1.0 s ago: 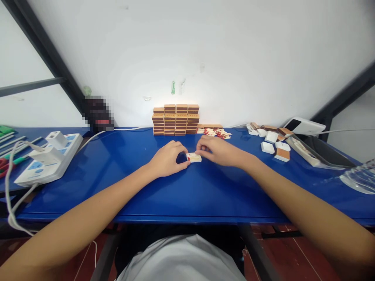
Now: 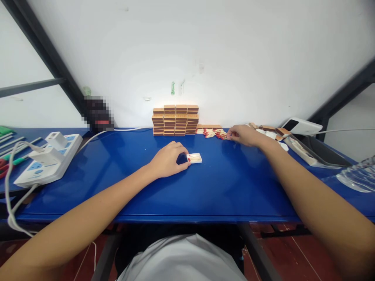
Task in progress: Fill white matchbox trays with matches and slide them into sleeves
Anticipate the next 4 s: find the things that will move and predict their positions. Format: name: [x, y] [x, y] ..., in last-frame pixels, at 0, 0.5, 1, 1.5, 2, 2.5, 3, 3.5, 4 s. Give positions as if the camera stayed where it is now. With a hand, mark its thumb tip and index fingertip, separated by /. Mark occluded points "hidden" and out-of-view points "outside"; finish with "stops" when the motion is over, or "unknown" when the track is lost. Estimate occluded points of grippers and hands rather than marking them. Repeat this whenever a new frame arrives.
red-tipped wooden match: [226, 138] [201, 148] hidden hidden hidden hidden hidden hidden hidden
red-tipped wooden match: hidden hidden hidden hidden hidden [211, 138] [207, 139] [194, 153] hidden
right hand: [229, 139]/[229, 140] [205, 147]/[207, 149] [202, 149]/[203, 151] [213, 139]/[209, 139] [213, 139]/[209, 138] [212, 139]/[209, 140] [207, 139]/[210, 141] [197, 149]/[201, 152] [214, 139]/[215, 141]

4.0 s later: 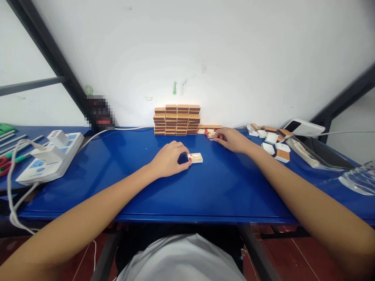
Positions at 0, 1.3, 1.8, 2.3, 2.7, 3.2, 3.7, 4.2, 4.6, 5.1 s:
red-tipped wooden match: [212, 139] [205, 142] [196, 155] [194, 156] [195, 157] [194, 157] [194, 158] [194, 158] hidden hidden
right hand: [215, 139]/[216, 142] [208, 142]/[210, 145] [199, 154]/[202, 155] [198, 155]/[198, 157] [197, 155]/[198, 159] [196, 156]/[196, 159] [194, 156]/[196, 159] [195, 156]/[196, 159] [216, 139]/[213, 140] [215, 139]/[212, 139]

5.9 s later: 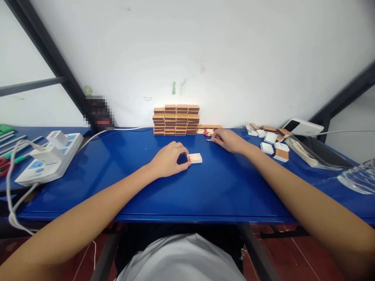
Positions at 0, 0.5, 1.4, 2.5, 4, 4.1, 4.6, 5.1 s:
red-tipped wooden match: [210, 140] [193, 156] hidden hidden hidden hidden hidden hidden
red-tipped wooden match: hidden hidden [210, 138] [198, 149] hidden hidden hidden hidden
red-tipped wooden match: hidden hidden hidden hidden [212, 138] [212, 138] [211, 138] [193, 155]
right hand: [210, 139]/[214, 142] [195, 154]/[197, 157] [213, 137]/[213, 140] [199, 147]/[201, 149] [213, 137]/[214, 139] [213, 137]/[214, 139] [213, 137]/[214, 139] [195, 154]/[196, 156]

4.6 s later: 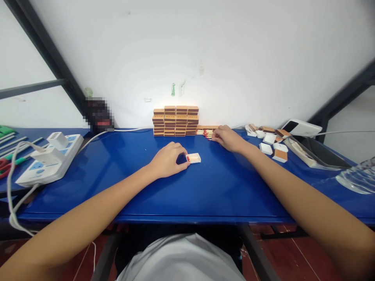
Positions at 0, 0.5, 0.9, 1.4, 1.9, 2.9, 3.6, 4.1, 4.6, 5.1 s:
red-tipped wooden match: [211, 139] [193, 156] hidden hidden hidden hidden hidden hidden hidden hidden
red-tipped wooden match: hidden hidden hidden [211, 139] [205, 143] [193, 157] hidden hidden hidden hidden
right hand: [212, 138]/[213, 140] [195, 155]/[196, 157] [210, 139]/[209, 141] [213, 138]/[213, 140] [205, 142]/[207, 144] [195, 156]/[197, 158] [213, 138]/[211, 139] [213, 138]/[211, 138] [213, 138]/[208, 137] [211, 138]/[212, 141]

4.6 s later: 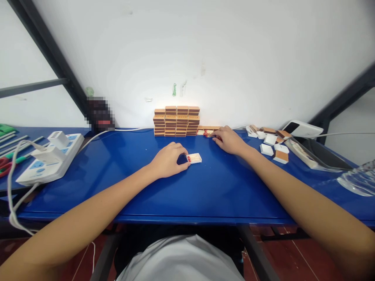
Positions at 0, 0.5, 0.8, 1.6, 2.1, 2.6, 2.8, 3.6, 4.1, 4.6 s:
red-tipped wooden match: [211, 137] [211, 139] [205, 142] [193, 157] hidden hidden hidden hidden hidden hidden
red-tipped wooden match: hidden hidden hidden hidden hidden [213, 140] [212, 140] [193, 156] hidden hidden
right hand: [214, 138]/[209, 137] [212, 138]/[213, 141] [205, 141]/[206, 144] [196, 155]/[197, 157] [208, 141]/[207, 144] [215, 138]/[215, 141] [214, 138]/[215, 141] [195, 155]/[196, 158] [216, 137]/[214, 138] [215, 137]/[215, 139]

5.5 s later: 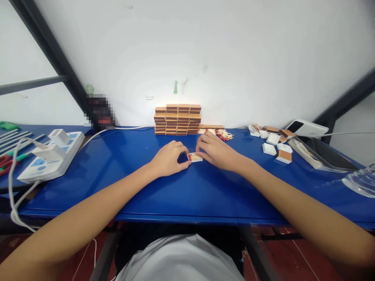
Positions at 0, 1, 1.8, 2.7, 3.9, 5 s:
red-tipped wooden match: hidden [214, 136] [207, 141] [195, 156] stops
right hand: [196, 153]/[196, 155] [216, 137]/[211, 136] [206, 140]/[208, 142] [202, 160]/[203, 160] [198, 154]/[199, 156] [196, 153]/[199, 156]

